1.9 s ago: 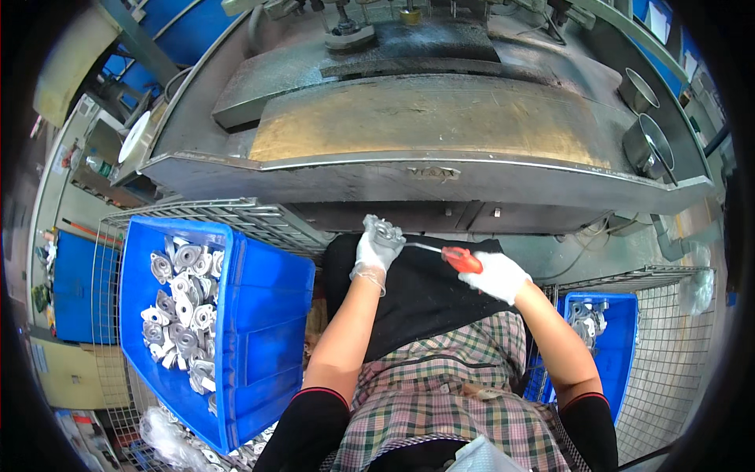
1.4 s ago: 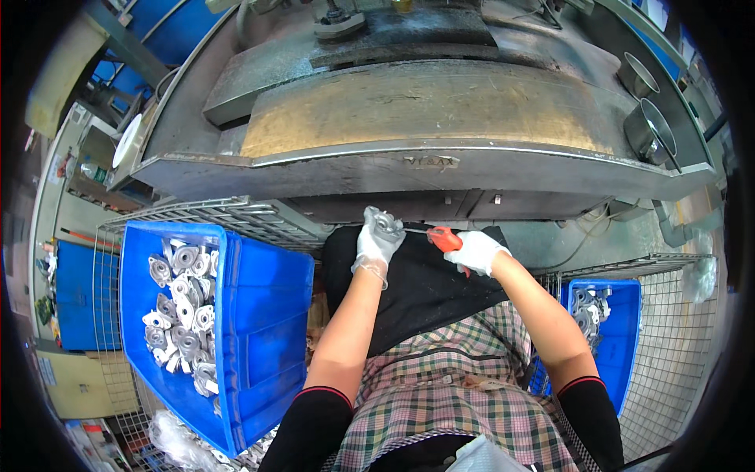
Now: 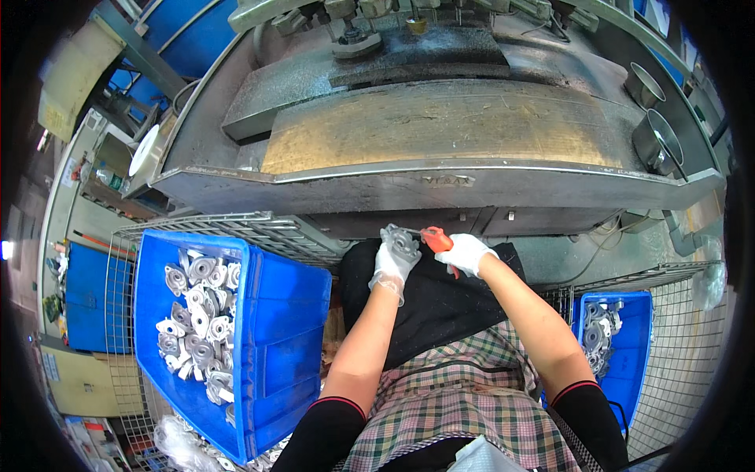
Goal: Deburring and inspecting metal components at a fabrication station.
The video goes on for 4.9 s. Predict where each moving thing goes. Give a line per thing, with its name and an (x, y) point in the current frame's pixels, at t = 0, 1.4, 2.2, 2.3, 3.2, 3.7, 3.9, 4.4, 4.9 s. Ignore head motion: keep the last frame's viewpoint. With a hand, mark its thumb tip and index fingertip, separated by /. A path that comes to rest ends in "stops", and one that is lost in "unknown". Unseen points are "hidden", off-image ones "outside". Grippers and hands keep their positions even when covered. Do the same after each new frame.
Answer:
red air blow gun: (436, 240) (449, 239) (450, 238) (450, 236) (469, 259) (458, 260) (484, 255) (689, 244) hidden
cast metal flange housing: (400, 243) (414, 240) (413, 240) (411, 241) (413, 238) (417, 238) (412, 241) (407, 137) (409, 105)
left hand: (388, 235)/(397, 224) (397, 228)/(416, 221) (395, 230)/(413, 225) (394, 230)/(412, 226) (395, 222)/(415, 222) (395, 225)/(411, 223) (396, 226)/(411, 223) (402, 131)/(401, 106) (422, 125)/(408, 92)
right hand: (438, 257)/(449, 264) (450, 257)/(460, 257) (453, 256)/(462, 253) (452, 256)/(462, 255) (475, 275)/(484, 268) (463, 277)/(474, 271) (482, 273)/(493, 266) (674, 244)/(677, 239) (684, 231)/(698, 225)

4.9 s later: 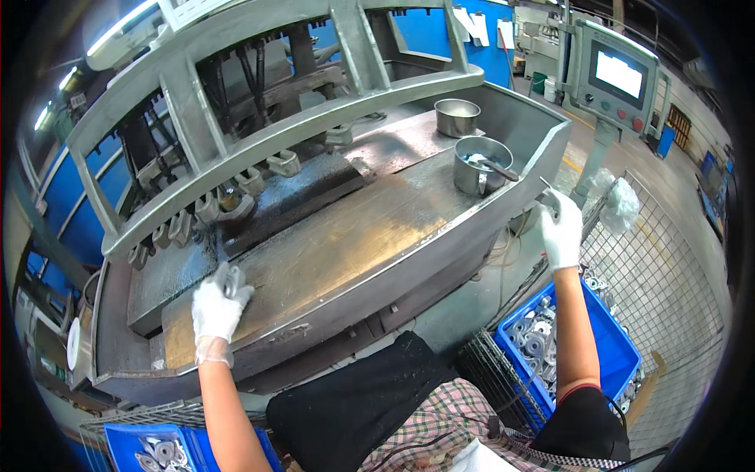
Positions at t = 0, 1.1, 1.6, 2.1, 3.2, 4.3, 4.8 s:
cast metal flange housing: (234, 282) (250, 290) (253, 289) (256, 285) stops
dark-handled brush: (497, 168) (500, 144) (490, 157) (483, 143) (281, 139) hidden hidden
left hand: (249, 295)/(229, 270) (264, 300)/(243, 272) (263, 299)/(244, 273) (269, 294)/(246, 270) (268, 293)/(246, 271) stops
right hand: (541, 209)/(553, 190) (516, 131)/(518, 126) (512, 146)/(511, 139) (501, 133)/(503, 126) (305, 131)/(305, 128) (251, 187)/(255, 185) (222, 220)/(231, 218)

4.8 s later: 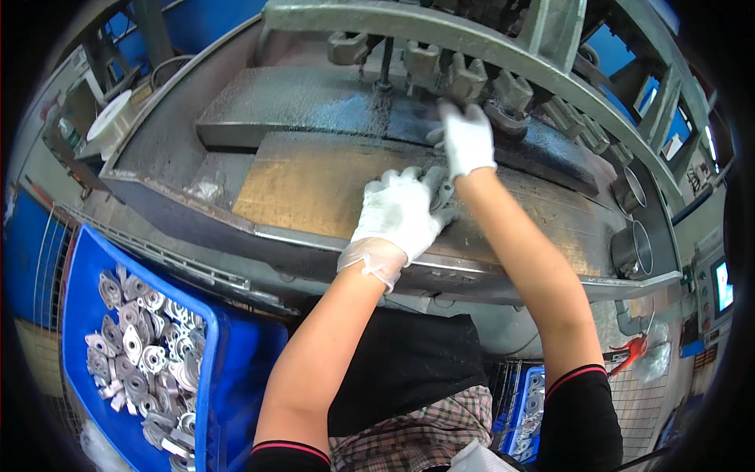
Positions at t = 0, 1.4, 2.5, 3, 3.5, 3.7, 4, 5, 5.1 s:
red air blow gun: (635, 348) (635, 348) (630, 341) (658, 328) (461, 357) (446, 353) (432, 349) stops
cast metal flange housing: (440, 192) (457, 152) (477, 245) (409, 322) (387, 317) stops
left hand: (446, 210)/(430, 177) (470, 178)/(454, 120) (493, 254)/(480, 220) (389, 303)/(418, 309) (371, 304)/(393, 303) stops
right hand: (442, 99)/(442, 103) (653, 292)/(659, 281) (631, 342)/(634, 337) (650, 338)/(646, 329) (464, 371)/(471, 356) (447, 366)/(456, 356) (437, 363)/(448, 351) stops

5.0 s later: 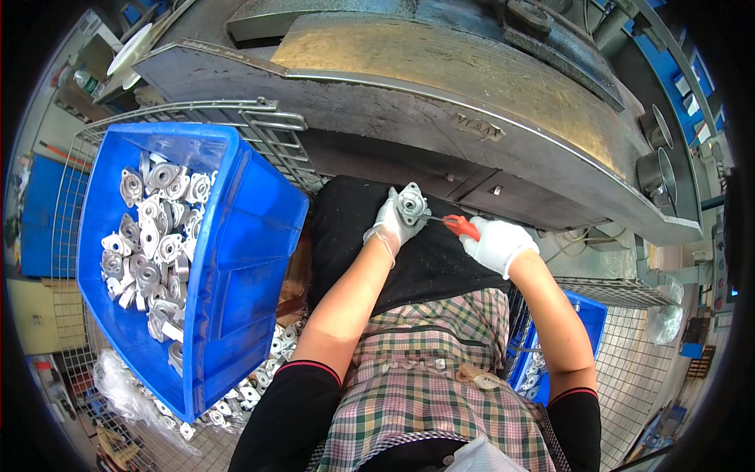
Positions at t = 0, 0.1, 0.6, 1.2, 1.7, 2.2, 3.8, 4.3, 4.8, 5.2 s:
red air blow gun: (460, 225) (460, 226) (458, 227) (451, 203) (447, 196) (460, 201) (675, 289) (665, 277) stops
cast metal flange housing: (410, 204) (410, 205) (411, 204) (412, 206) (411, 206) (409, 206) (466, 226) (504, 246) (510, 257) (519, 260)
left hand: (391, 188)/(415, 185) (390, 189)/(415, 186) (390, 188)/(415, 188) (394, 191)/(417, 188) (395, 191)/(416, 187) (393, 191)/(416, 189) (445, 192)/(483, 210) (494, 212)/(518, 234) (503, 225)/(523, 247) (511, 224)/(525, 246)
right hand: (465, 241)/(476, 232) (465, 240)/(475, 233) (464, 241)/(475, 233) (454, 216)/(464, 212) (451, 210)/(462, 208) (462, 214)/(473, 211) (667, 285)/(671, 284) (572, 269)/(581, 248) (527, 265)/(522, 248) (540, 269)/(535, 246)

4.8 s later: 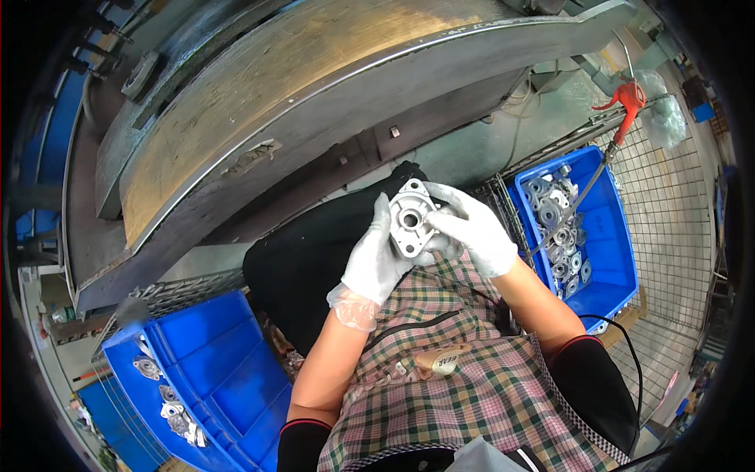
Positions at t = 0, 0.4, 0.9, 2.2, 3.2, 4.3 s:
cast metal flange housing: (410, 218) (411, 224) (410, 232) (403, 238) stops
left hand: (375, 197)/(418, 196) (367, 202)/(414, 197) (355, 208)/(413, 201) (344, 219)/(413, 202) (348, 227)/(401, 208) (374, 241)/(390, 207)
right hand: (430, 216)/(426, 192) (435, 221)/(426, 188) (432, 236)/(427, 189) (428, 246)/(427, 182) (418, 235)/(414, 190) (418, 237)/(415, 193)

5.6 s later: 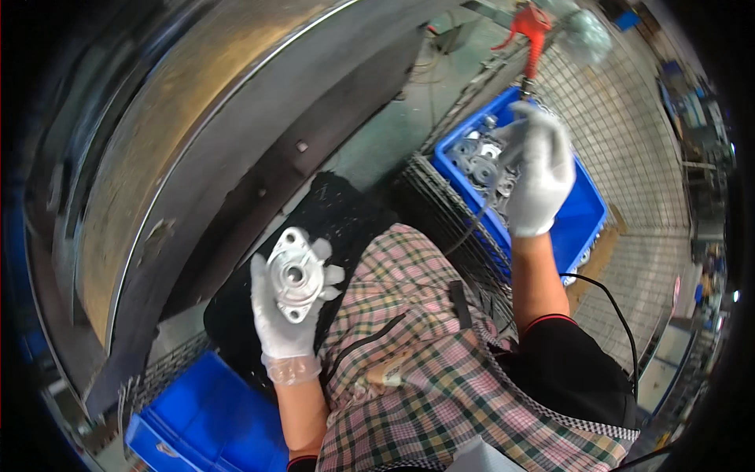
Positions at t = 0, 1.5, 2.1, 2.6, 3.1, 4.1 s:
cast metal flange housing: (295, 275) (358, 278) hidden hidden hidden hidden
cast metal flange housing: hidden (391, 223) (329, 289) (325, 292) stops
left hand: (252, 256)/(302, 235) (347, 273)/(352, 229) (317, 339)/(298, 255) (319, 341)/(295, 258) (312, 345)/(291, 264) (317, 341)/(293, 265)
right hand: (532, 124)/(518, 110) (428, 235)/(417, 218) (374, 283)/(335, 264) (372, 288)/(335, 255) (363, 298)/(332, 245) (368, 297)/(334, 255)

